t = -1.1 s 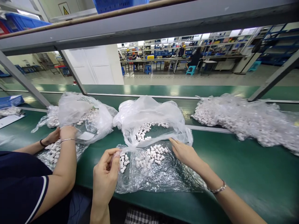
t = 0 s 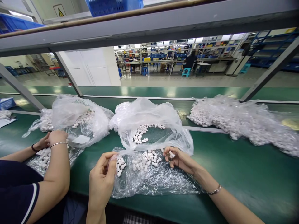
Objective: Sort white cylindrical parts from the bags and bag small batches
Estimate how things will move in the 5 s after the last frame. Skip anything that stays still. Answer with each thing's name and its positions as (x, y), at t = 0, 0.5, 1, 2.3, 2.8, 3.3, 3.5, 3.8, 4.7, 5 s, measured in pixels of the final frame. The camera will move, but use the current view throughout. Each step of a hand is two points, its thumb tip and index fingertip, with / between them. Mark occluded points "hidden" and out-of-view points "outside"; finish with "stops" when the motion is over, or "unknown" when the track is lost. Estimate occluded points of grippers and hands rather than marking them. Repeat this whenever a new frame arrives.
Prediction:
small clear plastic bag: (127, 172) (127, 173) (125, 175) hidden hidden (133, 183) (131, 182) (127, 178) stops
handful of white cylindrical parts: (171, 154) (173, 157) hidden hidden hidden hidden hidden hidden (161, 149) (159, 150)
right hand: (169, 148)/(166, 154) (169, 148)/(166, 158) (162, 151)/(163, 150) (169, 165)/(170, 159) (164, 162)/(166, 154) (166, 144)/(163, 141) (164, 141)/(160, 140) (157, 150)/(158, 149) (155, 149)/(156, 150) (158, 145)/(159, 153)

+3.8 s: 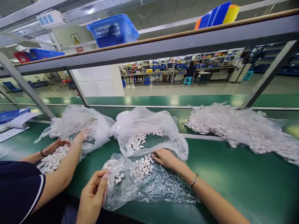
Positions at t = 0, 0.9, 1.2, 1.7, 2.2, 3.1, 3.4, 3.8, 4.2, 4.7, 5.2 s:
small clear plastic bag: (121, 181) (121, 180) (120, 180) (119, 180) (116, 178) (114, 178) (117, 180) (117, 181) (116, 180) stops
handful of white cylindrical parts: hidden (156, 155) (154, 156) (154, 166) hidden hidden hidden hidden hidden hidden hidden
handful of white cylindrical parts: hidden hidden hidden hidden hidden (152, 162) (150, 163) (149, 165) (147, 167) (155, 162) (155, 175)
left hand: (108, 176)/(107, 174) (110, 170)/(109, 171) (107, 171)/(107, 171) (106, 171)/(107, 172) (112, 166)/(113, 161) (98, 166)/(98, 166) (63, 144)/(69, 151) (56, 152)/(68, 155) (56, 149)/(71, 152) (98, 171)/(100, 169) (99, 171)/(100, 169)
right hand: (153, 156)/(154, 156) (151, 155)/(152, 157) (152, 151)/(155, 159) (150, 166)/(153, 166) (114, 181)/(116, 180) (150, 160)/(151, 162) (146, 163)/(144, 161) (151, 156)/(149, 162) (142, 166)/(146, 165) (152, 154)/(151, 162) (148, 174)/(152, 177)

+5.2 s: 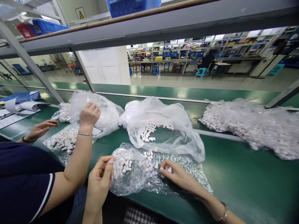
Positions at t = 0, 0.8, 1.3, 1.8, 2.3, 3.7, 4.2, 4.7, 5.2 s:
small clear plastic bag: (129, 170) (131, 170) (124, 168) (125, 168) (125, 168) (128, 166) (122, 168) stops
handful of white cylindrical parts: (168, 169) (161, 161) hidden hidden hidden hidden hidden hidden hidden
left hand: (113, 161)/(113, 159) (119, 160)/(120, 158) (108, 156)/(107, 155) (109, 158)/(109, 156) (110, 158)/(110, 157) (114, 155)/(113, 155) (104, 155)/(105, 154) (106, 157)/(107, 155) (107, 156)/(107, 155)
right hand: (161, 168)/(164, 171) (153, 164)/(151, 159) (150, 155)/(151, 162) (155, 148)/(156, 150) (151, 150)/(153, 151) (150, 148)/(148, 149) (148, 158)/(150, 159) (157, 159)/(153, 158) (155, 155)/(149, 158)

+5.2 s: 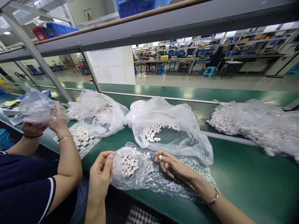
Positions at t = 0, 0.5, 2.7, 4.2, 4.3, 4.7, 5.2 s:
small clear plastic bag: (130, 167) (128, 167) (124, 167) (125, 167) (125, 167) (128, 168) (124, 166)
handful of white cylindrical parts: hidden hidden (150, 157) (159, 154) (153, 151) (151, 148) hidden
left hand: (113, 154)/(113, 154) (112, 155)/(112, 154) (107, 155)/(107, 154) unknown
right hand: (160, 156)/(154, 159) (160, 155)/(156, 166) (149, 156)/(150, 161) (154, 145)/(151, 151) (150, 148)/(149, 153) (149, 149)/(149, 148) (122, 160)/(119, 153)

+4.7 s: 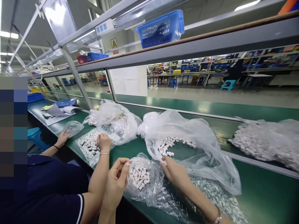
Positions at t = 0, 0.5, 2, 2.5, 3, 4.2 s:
small clear plastic bag: (143, 179) (139, 175) (266, 220) outside outside (209, 208)
left hand: (130, 162)/(129, 163) (134, 153)/(134, 151) (244, 161)/(230, 159) outside/(243, 180) (252, 202)/(242, 183) (216, 173)/(217, 172)
right hand: (162, 163)/(162, 162) (135, 170)/(133, 163) (293, 202)/(256, 159) outside/(253, 163) (273, 175)/(236, 156) (207, 169)/(195, 153)

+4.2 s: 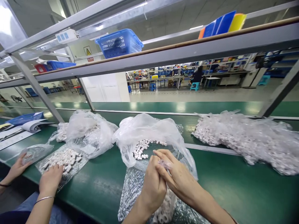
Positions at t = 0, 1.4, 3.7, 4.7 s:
small clear plastic bag: (164, 199) (159, 194) (251, 167) (251, 167)
left hand: (165, 166)/(168, 164) (153, 159)/(155, 159) (130, 147)/(127, 136) (116, 180)/(140, 184)
right hand: (158, 164)/(153, 151) (167, 168)/(158, 166) (152, 135)/(154, 132) (150, 154)/(148, 150)

